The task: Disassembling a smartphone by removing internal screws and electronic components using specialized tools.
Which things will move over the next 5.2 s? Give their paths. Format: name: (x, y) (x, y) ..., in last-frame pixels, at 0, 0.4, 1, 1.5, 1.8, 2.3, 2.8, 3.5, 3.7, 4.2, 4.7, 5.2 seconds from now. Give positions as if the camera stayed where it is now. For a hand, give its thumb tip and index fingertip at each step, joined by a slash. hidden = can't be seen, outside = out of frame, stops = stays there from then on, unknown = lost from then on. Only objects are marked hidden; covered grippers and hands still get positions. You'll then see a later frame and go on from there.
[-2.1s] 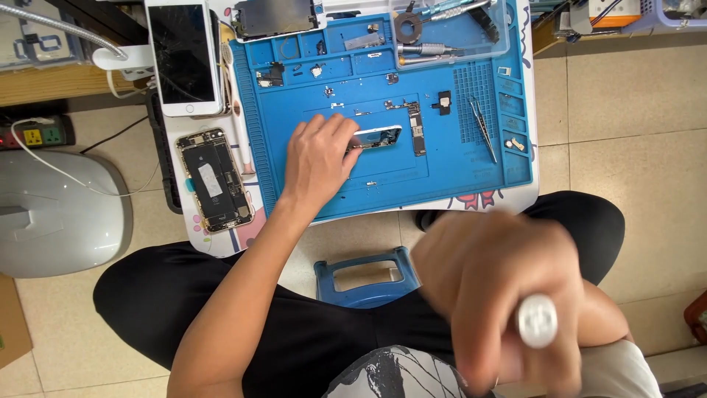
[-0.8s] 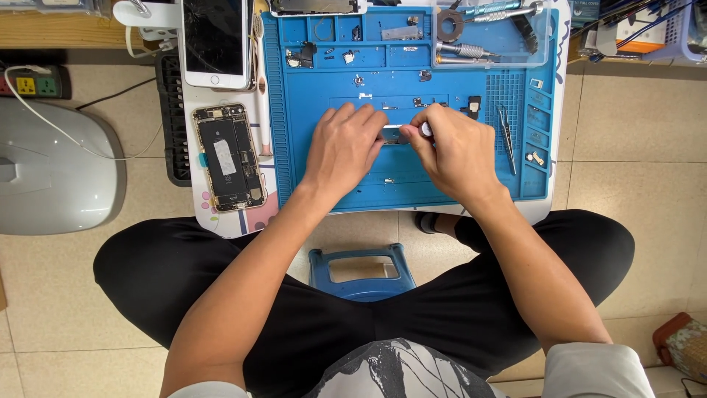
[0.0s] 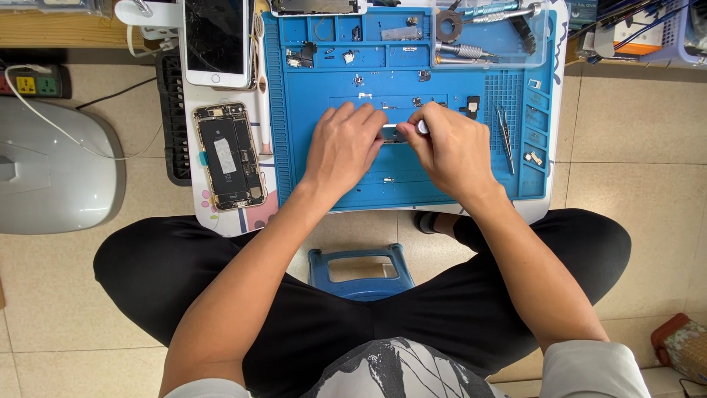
silver precision screwdriver: (421, 129) (419, 130) (409, 129) (400, 131) hidden hidden hidden hidden hidden (411, 135) (420, 131) (414, 137)
right hand: (404, 124)/(415, 126) (403, 124)/(413, 125) (403, 121)/(408, 118) (405, 135)/(397, 125) (399, 128)/(409, 124) (404, 121)/(402, 114) (408, 123)/(400, 112) (405, 122)/(401, 115) (406, 128)/(400, 116) (407, 142)/(398, 124) (413, 139)/(408, 120) (405, 144)/(402, 131)

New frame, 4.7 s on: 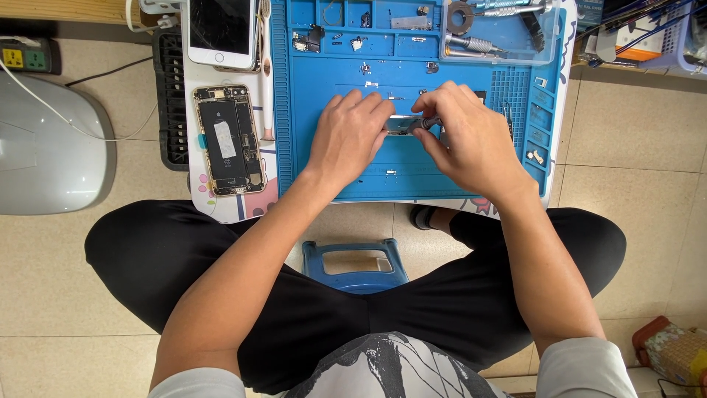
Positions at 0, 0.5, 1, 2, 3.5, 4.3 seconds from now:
silver precision screwdriver: (429, 123) (421, 129) (472, 102) (508, 32) (504, 38) (504, 38)
curved metal tweezers: (509, 126) (509, 126) (509, 126) (509, 126) (534, 118) (439, 150)
left hand: (379, 131)/(390, 116) (380, 131)/(390, 117) (384, 127)/(387, 118) (399, 148)/(389, 112) (387, 132)/(382, 126) (387, 132)/(383, 125)
right hand: (421, 131)/(417, 111) (413, 136)/(410, 123) (458, 95)/(471, 99) (499, 34)/(501, 24) (547, 106)/(523, 98) (425, 152)/(424, 149)

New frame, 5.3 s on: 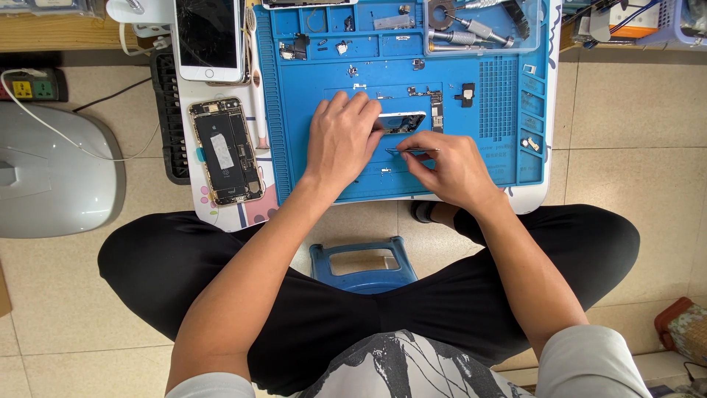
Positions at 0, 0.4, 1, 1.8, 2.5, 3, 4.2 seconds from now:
curved metal tweezers: (418, 151) (538, 90) (529, 85) (558, 92) (527, 90) (515, 96) (511, 110)
right hand: (406, 152)/(400, 149) (509, 88)/(507, 82) (512, 88)/(509, 89) (530, 86)/(540, 62) (526, 90)/(527, 84) (517, 105)/(516, 92) (528, 30)/(526, 35)

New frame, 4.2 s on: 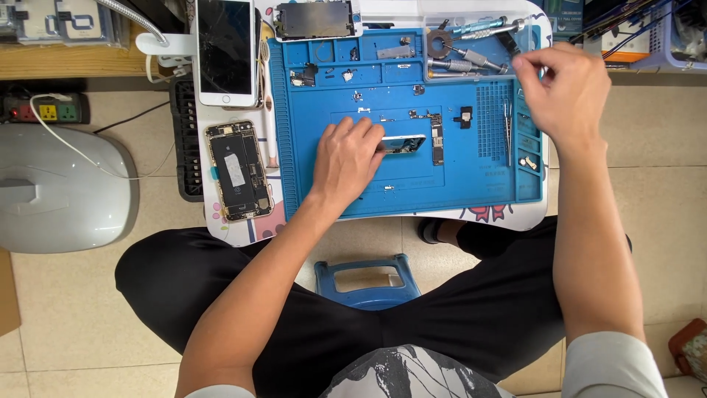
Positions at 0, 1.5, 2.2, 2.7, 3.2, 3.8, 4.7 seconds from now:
silver precision screwdriver: (477, 59) (438, 130) (417, 132) (418, 133) (415, 134) (411, 135) hidden
left hand: (380, 150)/(377, 140) (382, 151)/(378, 139) (381, 150)/(379, 138) (381, 150)/(378, 137) (380, 151)/(377, 135) (386, 150)/(393, 125) (380, 134)/(397, 130)
right hand: (519, 59)/(517, 63) (429, 131)/(429, 128) (410, 134)/(415, 133) (407, 132)/(410, 123) (404, 125)/(409, 120) (405, 136)/(409, 126) (411, 130)/(414, 128)

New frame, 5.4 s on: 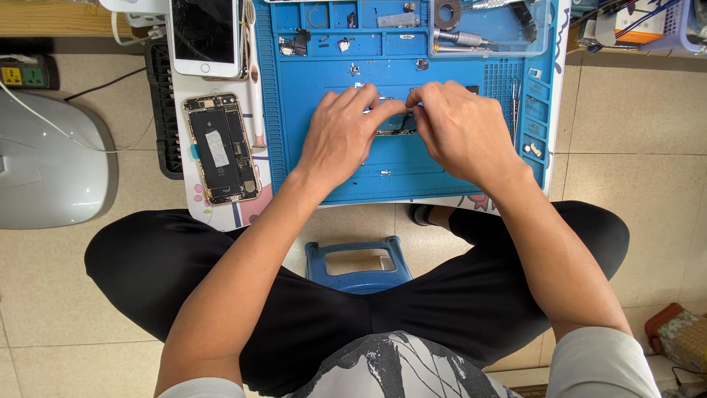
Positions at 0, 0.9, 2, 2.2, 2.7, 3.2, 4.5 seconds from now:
silver precision screwdriver: hidden hidden (416, 119) (418, 118) (433, 112) (554, 16) (492, 17)
left hand: (376, 115)/(399, 111) (379, 117)/(393, 115) (384, 133)/(393, 109) stops
right hand: (419, 105)/(415, 103) (414, 108)/(413, 101) (412, 125)/(412, 111) (414, 125)/(414, 112) (422, 115)/(429, 107) (541, 12)/(562, 13) (507, 18)/(510, 0)

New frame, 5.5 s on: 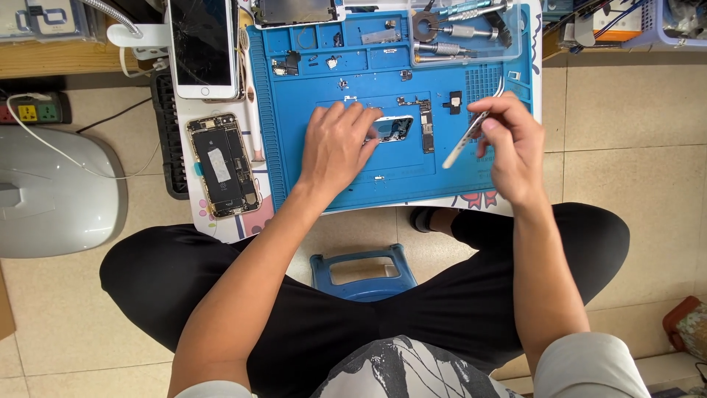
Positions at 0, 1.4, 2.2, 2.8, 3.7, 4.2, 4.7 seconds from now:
curved metal tweezers: (472, 128) (421, 147) (422, 146) (420, 145) (533, 93) (493, 90) (483, 89)
right hand: (489, 119)/(470, 110) (405, 148)/(404, 141) (405, 145)/(404, 141) (405, 146)/(404, 140) (506, 85)/(507, 83) (472, 86)/(471, 81) (462, 85)/(461, 79)

